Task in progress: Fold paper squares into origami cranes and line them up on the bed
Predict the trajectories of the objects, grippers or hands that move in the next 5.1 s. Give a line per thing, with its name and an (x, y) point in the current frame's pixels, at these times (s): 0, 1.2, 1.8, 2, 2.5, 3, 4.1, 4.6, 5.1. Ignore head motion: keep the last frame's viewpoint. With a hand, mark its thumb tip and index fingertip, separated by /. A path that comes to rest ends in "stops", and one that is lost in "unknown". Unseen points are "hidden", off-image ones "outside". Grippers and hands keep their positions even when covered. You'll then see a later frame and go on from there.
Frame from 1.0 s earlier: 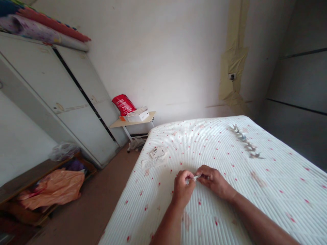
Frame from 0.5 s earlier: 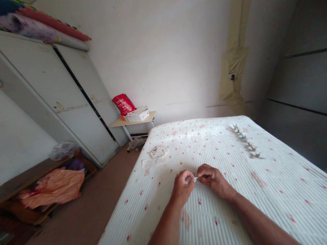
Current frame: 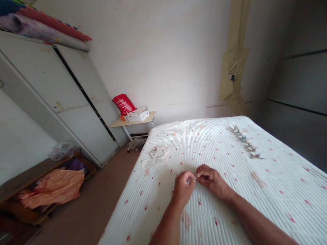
folded white origami paper: (196, 179) (192, 171) (195, 172) (195, 173) (195, 174) (196, 175) (191, 174) stops
left hand: (192, 181)/(195, 181) (191, 173)/(191, 173) (189, 177)/(192, 177) (189, 178)/(192, 178) (188, 177)/(192, 176) (190, 176)/(195, 178) (191, 178)/(192, 177) (193, 178)/(193, 178) (194, 181)/(194, 179)

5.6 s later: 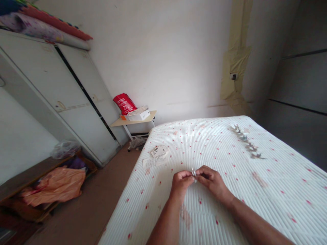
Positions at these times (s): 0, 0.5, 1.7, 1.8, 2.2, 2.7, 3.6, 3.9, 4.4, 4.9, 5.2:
folded white origami paper: (194, 174) (194, 176) (195, 185) (196, 186) (196, 185) (196, 184) (195, 185) (196, 185) (196, 184) (194, 186) (195, 184)
left hand: (195, 178)/(195, 178) (195, 180)/(196, 181) (191, 186)/(193, 190) (191, 188)/(195, 192) (195, 190)/(195, 191) (192, 188)/(196, 189) (192, 189)/(196, 190) (192, 191)/(197, 193) (192, 194)/(198, 193) (192, 197)/(198, 190) (192, 198)/(197, 189)
right hand: (196, 175)/(197, 177) (196, 177)/(198, 180) (198, 184)/(199, 190) (200, 182)/(199, 188) (201, 183)/(199, 187) (201, 190)/(197, 190) (201, 191)/(197, 190) (202, 188)/(196, 190) (200, 182)/(198, 185) (198, 182)/(197, 183) (200, 177)/(198, 179)

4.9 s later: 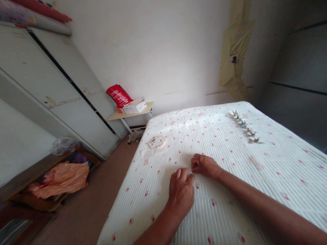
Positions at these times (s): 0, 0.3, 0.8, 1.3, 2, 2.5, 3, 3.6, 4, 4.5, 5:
left hand: (190, 183)/(196, 176) (190, 184)/(195, 175) (189, 183)/(194, 175) (190, 183)/(195, 176) (188, 183)/(194, 178) (191, 186)/(197, 180) (190, 186)/(196, 180) (191, 186)/(196, 182) (191, 186)/(195, 185) (191, 186)/(196, 182) (188, 184)/(195, 180)
right hand: (196, 169)/(195, 170) (197, 164)/(196, 166) (196, 167)/(195, 165) (196, 169)/(195, 168) (196, 169)/(195, 169) (194, 172)/(195, 169) (198, 169)/(197, 169) (194, 170)/(195, 167) (197, 160)/(197, 161) (195, 170)/(195, 165) (202, 163)/(199, 164)

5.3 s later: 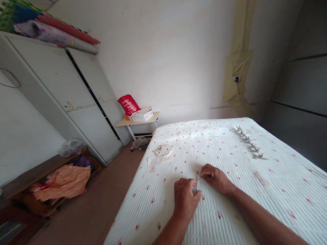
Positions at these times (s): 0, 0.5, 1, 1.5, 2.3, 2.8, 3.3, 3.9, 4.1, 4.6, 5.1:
folded white origami paper: (197, 180) (197, 178) (199, 176) (196, 177) (194, 177) (194, 175) (192, 177) (191, 178) (192, 176) stops
left hand: (196, 191)/(197, 186) (192, 186)/(197, 181) (191, 182)/(196, 174) (191, 180)/(196, 174) (189, 179)/(191, 171) (188, 178)/(192, 177) (188, 179)/(193, 178) (189, 180)/(193, 177) (190, 179)/(190, 172) (191, 179)/(190, 181) (191, 176)/(190, 179)
right hand: (205, 176)/(202, 179) (205, 177)/(200, 178) (204, 179)/(201, 178) (200, 179)/(196, 180) (200, 178)/(196, 180) (199, 180)/(194, 180) (198, 180)/(193, 181) (197, 177)/(194, 176) (197, 178)/(195, 179) (195, 179)/(195, 180) (197, 176)/(197, 177)

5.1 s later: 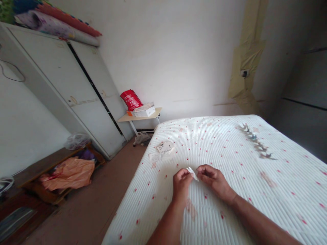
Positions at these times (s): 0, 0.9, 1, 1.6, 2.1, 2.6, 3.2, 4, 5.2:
folded white origami paper: (193, 174) (196, 176) (197, 176) (197, 176) (198, 174) (198, 172) (197, 174) (197, 174) (199, 179)
left hand: (193, 174)/(193, 177) (195, 176)/(196, 177) (196, 177)/(197, 177) (195, 177)/(197, 178) (194, 177)/(197, 176) (194, 176)/(197, 177) (193, 176)/(196, 176) (196, 177)/(197, 174) (196, 182)/(199, 180)

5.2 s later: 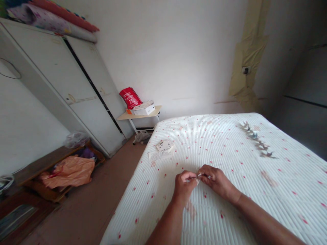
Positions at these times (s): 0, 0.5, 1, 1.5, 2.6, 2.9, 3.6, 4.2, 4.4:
left hand: (196, 181)/(198, 179) (196, 179)/(197, 181) (197, 178)/(196, 181) (199, 179)/(199, 181) (201, 180)/(202, 183) (198, 179)/(199, 184) (197, 178)/(198, 177) (192, 172)/(194, 180) (189, 171)/(191, 177)
right hand: (199, 176)/(198, 179) (198, 174)/(199, 177) (199, 175)/(199, 171) (198, 175)/(200, 177) (199, 173)/(203, 180) (198, 172)/(201, 179) (201, 167)/(202, 175) (200, 171)/(198, 180) (201, 176)/(194, 172)

